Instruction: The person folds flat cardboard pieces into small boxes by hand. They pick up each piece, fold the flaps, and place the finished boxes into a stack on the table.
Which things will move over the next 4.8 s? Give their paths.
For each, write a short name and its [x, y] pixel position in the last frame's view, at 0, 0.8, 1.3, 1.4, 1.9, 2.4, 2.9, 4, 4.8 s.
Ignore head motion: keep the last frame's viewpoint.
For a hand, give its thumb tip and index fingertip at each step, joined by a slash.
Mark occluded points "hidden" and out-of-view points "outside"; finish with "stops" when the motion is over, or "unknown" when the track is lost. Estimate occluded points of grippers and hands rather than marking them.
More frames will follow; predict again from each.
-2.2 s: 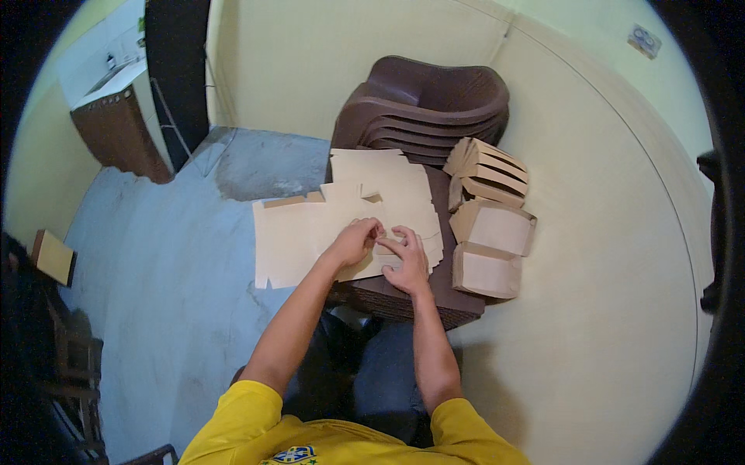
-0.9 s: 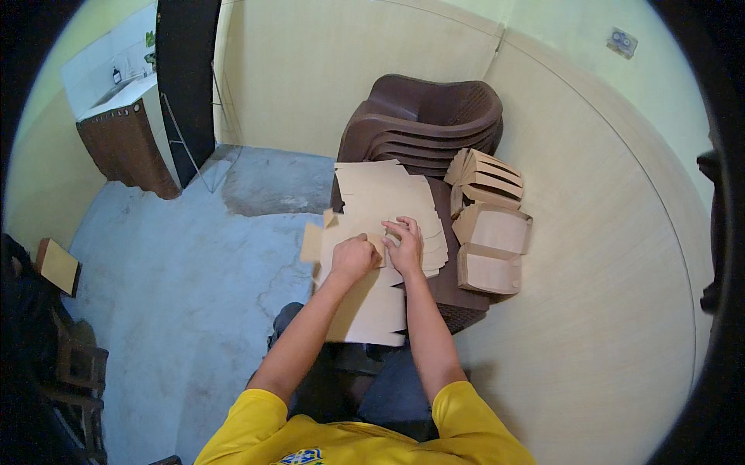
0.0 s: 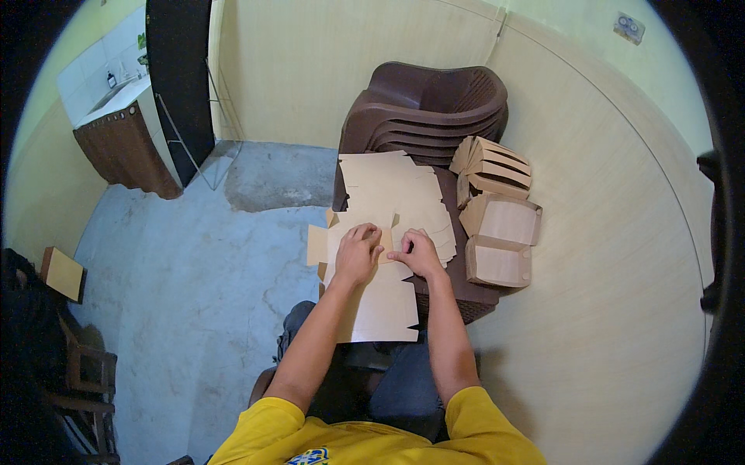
brown cardboard box blank: [368, 274] [373, 275] [377, 243] [377, 239] [376, 240] [375, 241] [376, 241] [375, 227] [375, 230]
left hand: [381, 249]/[379, 231] [389, 254]/[381, 220] [391, 228]/[384, 213] [395, 235]/[396, 221] [398, 237]/[398, 231] [399, 242]/[398, 234] [401, 239]/[399, 233] [402, 234]/[402, 227] [405, 243]/[405, 235]
right hand: [387, 252]/[406, 248] [406, 270]/[419, 267] [414, 241]/[421, 238] [416, 238]/[423, 234] [403, 257]/[406, 239] [408, 259]/[415, 233] [429, 253]/[440, 241] [411, 252]/[415, 229] [411, 234]/[420, 235]

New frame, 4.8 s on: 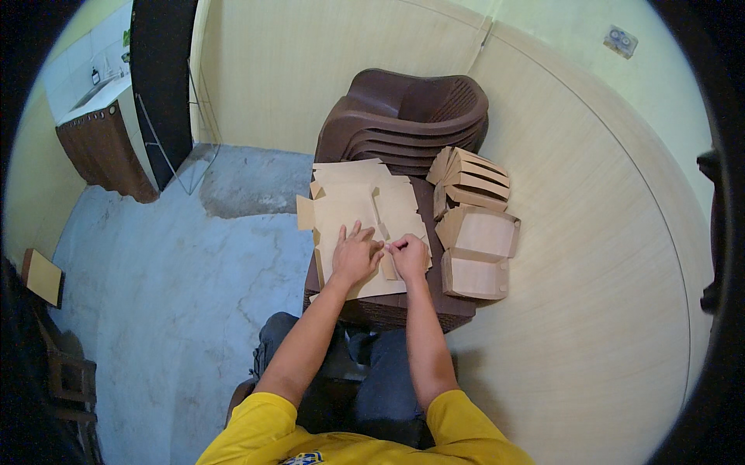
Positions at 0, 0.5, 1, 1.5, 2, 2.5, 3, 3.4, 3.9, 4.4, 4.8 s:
brown cardboard box blank: [349, 241] [350, 240] [350, 238] [345, 233] [341, 226] [340, 234] [337, 236] [334, 234] [336, 238] [336, 229] [340, 230]
left hand: [380, 254]/[380, 247] [379, 253]/[380, 245] [379, 250]/[379, 243] [369, 244]/[373, 232] [383, 255]/[390, 235] [380, 251]/[383, 238] [347, 308]/[349, 293] [354, 288]/[349, 281] [347, 303]/[353, 294] [338, 297]/[346, 285] [341, 296]/[338, 290]
right hand: [386, 245]/[396, 246] [387, 274]/[400, 276] [400, 273]/[415, 276] [404, 258]/[412, 248] [390, 276]/[398, 252] [400, 280]/[411, 250] [389, 277]/[399, 251] [389, 277]/[400, 252] [388, 278]/[399, 252] [388, 283]/[387, 262] [382, 284]/[382, 260]

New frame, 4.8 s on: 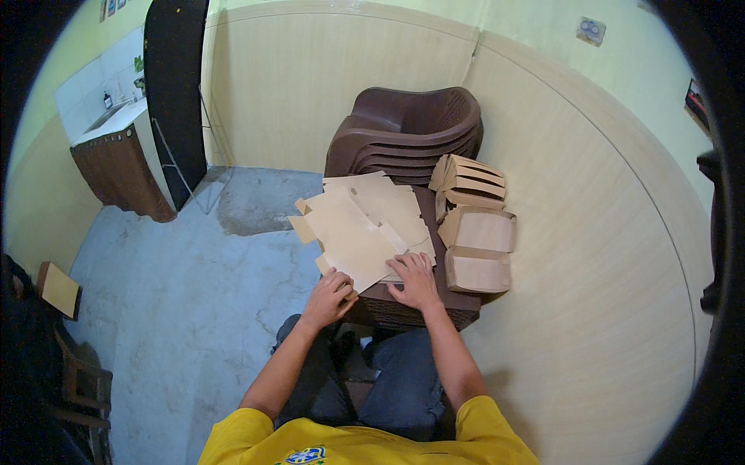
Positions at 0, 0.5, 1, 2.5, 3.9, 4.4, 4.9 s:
brown cardboard box blank: [349, 236] [358, 238] [357, 237] [339, 231] [339, 235] [354, 235] [379, 242]
left hand: [353, 296]/[350, 290] [350, 289]/[348, 282] [352, 276]/[349, 264] [379, 258]/[382, 236] [371, 234]/[378, 219] [306, 273]/[310, 263] [381, 297]/[378, 286]
right hand: [391, 285]/[389, 262] [389, 277]/[393, 274] [385, 270]/[398, 261] [372, 233]/[394, 224] [378, 239]/[396, 219] [395, 225]/[411, 213] [401, 283]/[407, 280]

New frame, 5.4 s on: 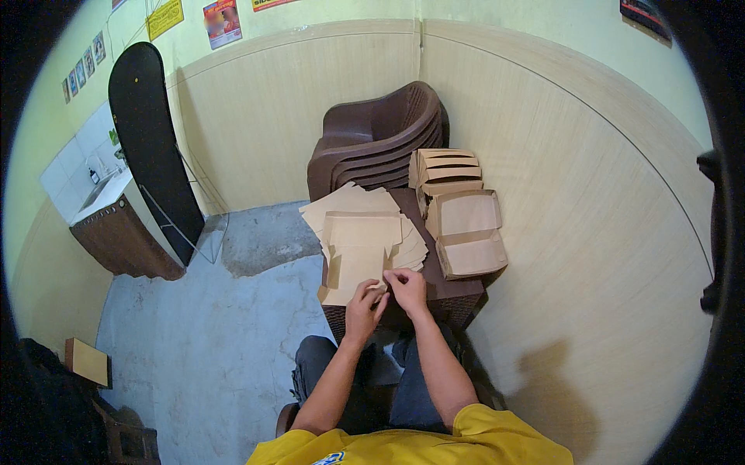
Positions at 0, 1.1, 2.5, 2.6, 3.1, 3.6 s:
brown cardboard box blank: [359, 256] [336, 259] [341, 263] [341, 261] [344, 257] [344, 247]
left hand: [388, 297]/[383, 285] [379, 284]/[375, 273] [390, 291]/[380, 277] [386, 289]/[380, 279] [367, 282]/[364, 276] [371, 270]/[369, 267]
right hand: [386, 274]/[389, 274] [387, 281]/[387, 280] [383, 270]/[386, 268] [385, 270]/[387, 268] [386, 268]/[388, 259] [378, 270]/[384, 254]

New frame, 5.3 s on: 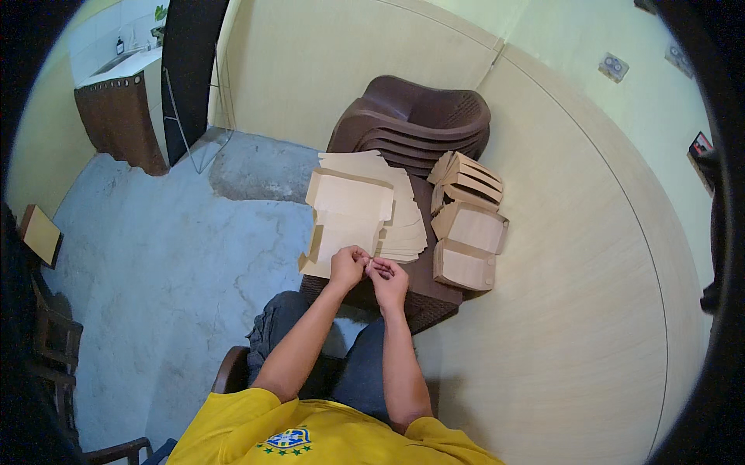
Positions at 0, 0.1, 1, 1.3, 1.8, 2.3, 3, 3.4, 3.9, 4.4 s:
brown cardboard box blank: [347, 221] [349, 219] [348, 219] [348, 218] [346, 222] [327, 217] [334, 224] [372, 213] [388, 218] [393, 220]
left hand: [367, 258]/[366, 255] [368, 256]/[366, 254] [372, 263]/[371, 258] [375, 262]/[372, 258] [314, 251]/[303, 239] [322, 265]/[317, 261] [320, 267]/[319, 261] [337, 275]/[335, 251] [345, 273]/[340, 256] [348, 275]/[345, 261]
right hand: [369, 266]/[374, 259] [368, 263]/[374, 255] [376, 262]/[385, 257] [377, 264]/[384, 256] [387, 257]/[393, 251] [352, 269]/[355, 258] [339, 286]/[339, 281] [343, 276]/[345, 270] [351, 277]/[349, 269] [352, 278]/[353, 269]

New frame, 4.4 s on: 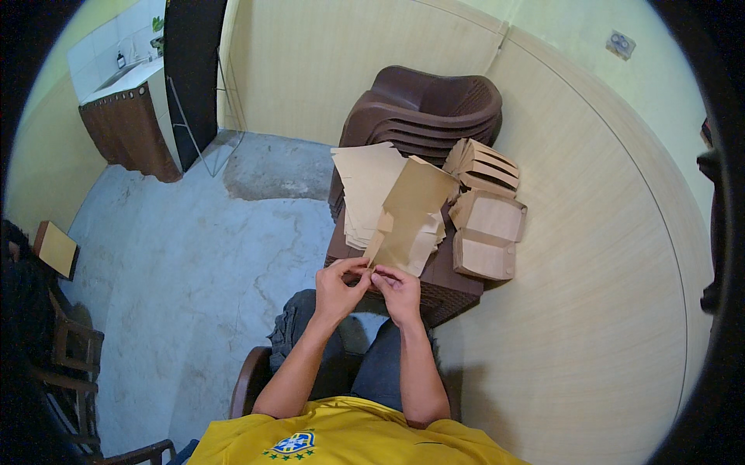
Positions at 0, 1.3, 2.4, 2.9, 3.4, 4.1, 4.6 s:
brown cardboard box blank: [410, 216] [421, 266] [400, 252] [398, 258] [398, 268] [405, 255] [403, 260]
left hand: [367, 274]/[364, 260] [370, 290]/[379, 269] [351, 263]/[347, 259] [355, 261]/[353, 261] [351, 262]/[339, 246] [360, 257]/[356, 244] [360, 259]/[356, 248]
right hand: [372, 276]/[372, 267] [381, 242]/[384, 247] [368, 253]/[370, 253] [362, 265]/[363, 259] [363, 265]/[367, 253] stops

